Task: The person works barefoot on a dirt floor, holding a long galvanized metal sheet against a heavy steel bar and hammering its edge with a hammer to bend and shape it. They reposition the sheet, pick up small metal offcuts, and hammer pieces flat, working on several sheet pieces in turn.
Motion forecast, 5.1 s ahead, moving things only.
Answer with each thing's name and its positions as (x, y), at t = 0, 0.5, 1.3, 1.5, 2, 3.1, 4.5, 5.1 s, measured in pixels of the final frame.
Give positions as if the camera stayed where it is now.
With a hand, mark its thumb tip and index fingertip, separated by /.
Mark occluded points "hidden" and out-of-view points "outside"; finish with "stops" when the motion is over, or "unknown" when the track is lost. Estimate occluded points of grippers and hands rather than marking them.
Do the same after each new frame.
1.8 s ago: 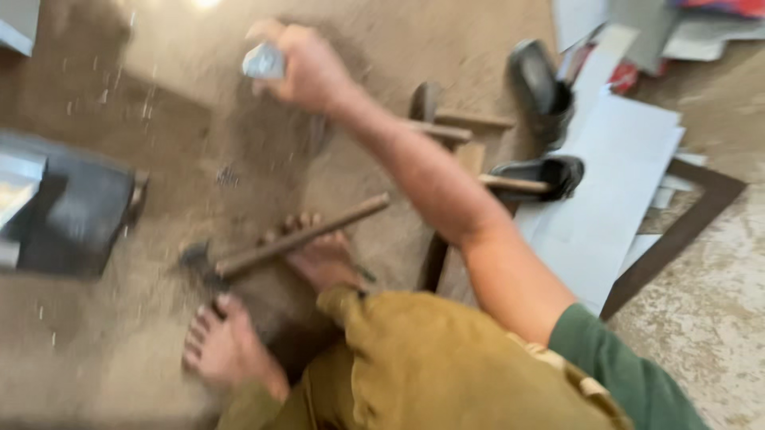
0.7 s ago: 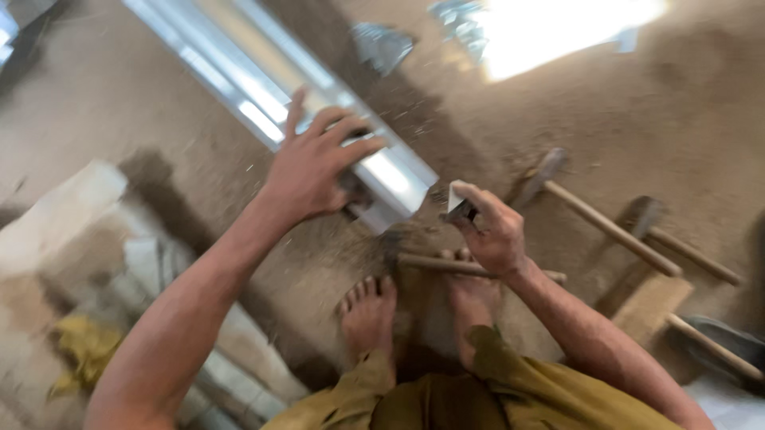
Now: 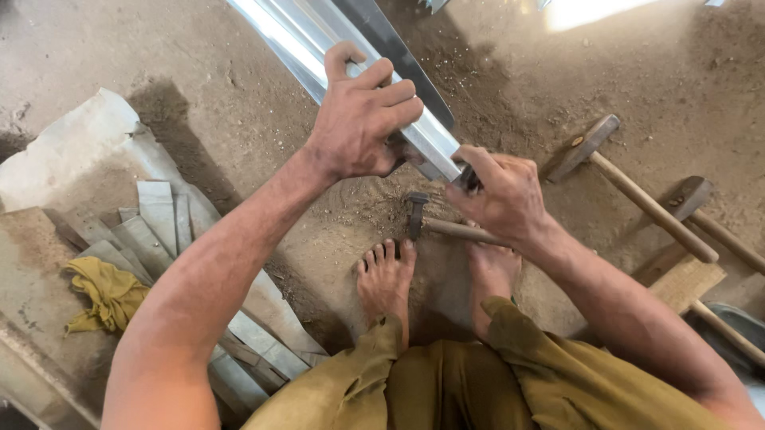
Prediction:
long galvanized metal channel: (323, 54) (303, 45) (325, 48) (322, 41) (331, 51) (342, 105) (339, 118) (346, 103)
small square-faced hammer: (464, 232) (464, 232) (503, 236) (532, 230) (499, 152) (482, 253) stops
long-headed pointed hammer: (637, 195) (637, 195) (637, 195) (637, 195) (637, 195) (637, 195) (637, 195) (574, 208)
small triangular metal corner piece: (466, 177) (457, 170) hidden hidden hidden (407, 182) (391, 172) (402, 165)
left hand: (410, 145)/(400, 123) (410, 149)/(396, 128) (410, 159)/(390, 128) (409, 145)/(385, 111) (396, 134)/(380, 117) (428, 186)/(386, 134) (410, 175)/(374, 132) (416, 169)/(387, 132)
right hand: (450, 182)/(461, 148) (442, 200)/(459, 136) (478, 245)/(494, 222) (510, 233)/(527, 220) (479, 123)/(508, 115) (413, 173)/(410, 172) (524, 138)/(538, 121) (573, 232)/(576, 224)

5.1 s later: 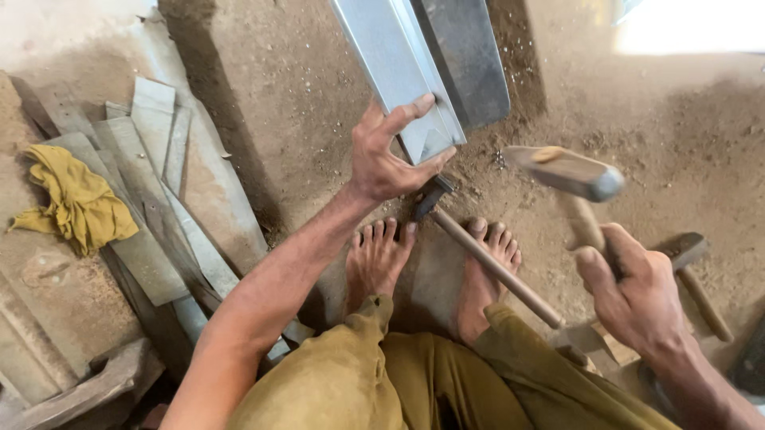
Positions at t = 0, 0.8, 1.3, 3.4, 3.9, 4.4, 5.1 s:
long galvanized metal channel: (394, 60) (403, 60) (402, 49) hidden (470, 47) (520, 82) (444, 1)
long-headed pointed hammer: (588, 233) (590, 292) (552, 214) (641, 229) stops
left hand: (445, 152)/(430, 104) (456, 152)/(438, 98) (457, 153)/(444, 99) unknown
right hand: (582, 256)/(584, 249) (532, 215)/(541, 213) (533, 226)/(544, 216) (508, 149)/(512, 143) (479, 119)/(514, 60) (512, 97)/(498, 86) (485, 117)/(478, 103)

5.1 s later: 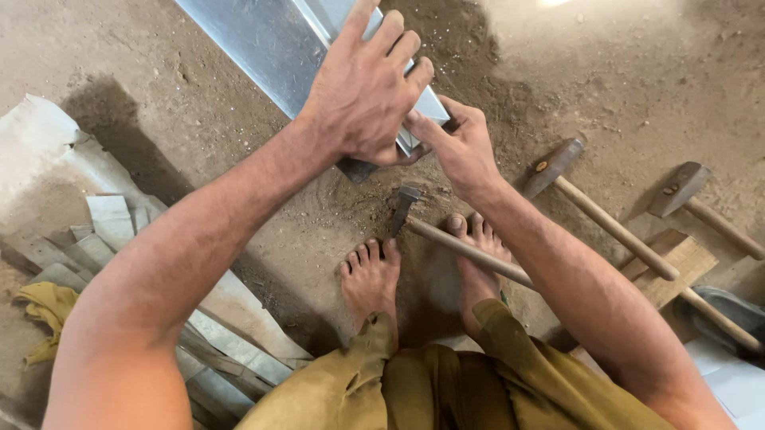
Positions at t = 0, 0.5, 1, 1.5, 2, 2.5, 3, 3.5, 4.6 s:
long galvanized metal channel: (341, 24) (419, 103) (361, 29) (370, 31) (353, 16) (360, 27) (362, 25) (352, 20) (359, 9)
long-headed pointed hammer: (602, 219) (590, 227) (521, 213) (599, 265) (513, 202) (551, 234) (572, 245) (522, 198) (732, 290)
left hand: (418, 149)/(410, 53) (431, 148)/(430, 56) (424, 141)/(419, 55) (421, 144)/(425, 56) (420, 145)/(428, 59) (413, 143)/(427, 65) stops
right hand: (422, 123)/(415, 107) (585, 239)/(606, 235) (529, 227)/(538, 224) (554, 237)/(551, 234) (538, 233)/(539, 226) (537, 229)/(543, 240) (540, 227)/(541, 213) (527, 227)/(531, 217) (668, 294)/(663, 263)

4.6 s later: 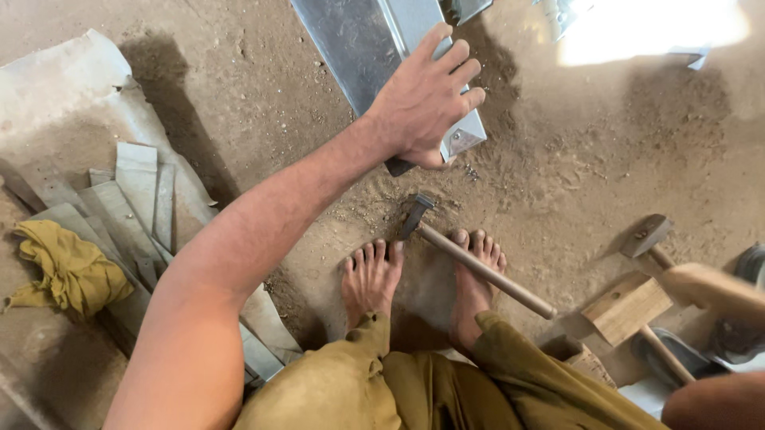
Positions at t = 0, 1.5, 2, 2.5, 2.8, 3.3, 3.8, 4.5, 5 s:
long galvanized metal channel: (418, 30) (386, 68) (390, 62) (396, 54) outside outside outside outside outside
small square-faced hammer: (477, 265) (535, 171) (420, 195) (453, 234) (438, 225) hidden hidden hidden hidden
long-headed pointed hammer: (717, 293) (603, 228) stops
left hand: (442, 157)/(466, 92) (458, 5)/(435, 27) (477, 13)/(414, 26) outside (342, 63)/(264, 27) outside outside outside outside
right hand: (660, 301)/(655, 276) (500, 175)/(535, 127) (423, 197)/(418, 167) (444, 246)/(445, 205) (429, 235)/(425, 215) outside outside outside outside

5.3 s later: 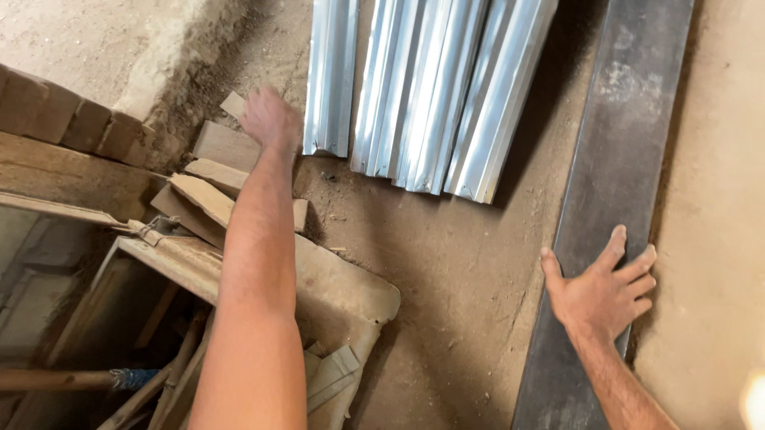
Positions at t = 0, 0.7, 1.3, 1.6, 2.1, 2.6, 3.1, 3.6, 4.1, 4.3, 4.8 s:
long galvanized metal channel: hidden hidden outside outside (569, 394) (541, 372) (533, 415) (529, 428) (521, 423) (524, 426) outside
left hand: (282, 112)/(278, 100) outside outside outside outside outside outside outside outside outside outside
right hand: (549, 257)/(627, 232) outside outside outside outside outside outside outside outside outside outside

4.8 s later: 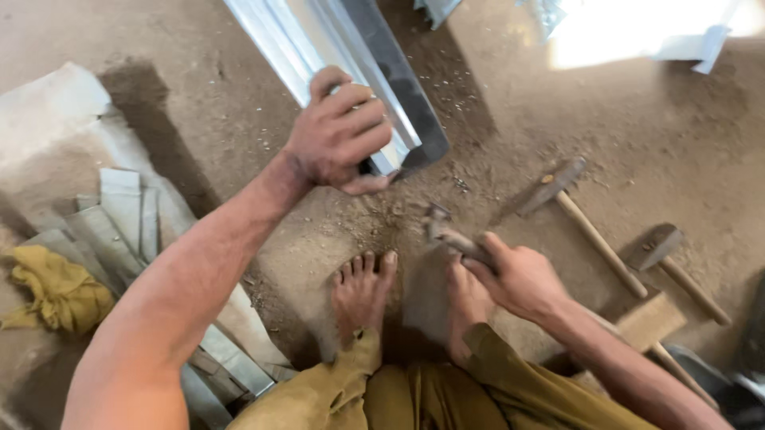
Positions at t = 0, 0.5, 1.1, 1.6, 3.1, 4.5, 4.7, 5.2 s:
long galvanized metal channel: (317, 54) (324, 66) (338, 121) (346, 117) (341, 120) (358, 103) (351, 101) (352, 96)
small square-faced hammer: (496, 263) (479, 173) (472, 271) stops
long-headed pointed hammer: (592, 235) (592, 235) (592, 235) (592, 235) (584, 233) (530, 291) (513, 275) (481, 222)
small triangular metal corner piece: hidden hidden hidden (402, 195) (391, 186) (408, 177) (403, 178) (401, 176)
left hand: (395, 182)/(373, 138) (394, 173)/(373, 140) (414, 213)/(402, 185) (416, 203)/(384, 145) (403, 196)/(378, 152) (417, 185)/(396, 138) stops
right hand: (474, 265)/(489, 256) (471, 155)/(496, 161) (427, 241)/(426, 207) (417, 202)/(421, 185) (579, 243)/(601, 233) (491, 255)/(512, 245) (496, 258)/(512, 245) (498, 248)/(519, 239)

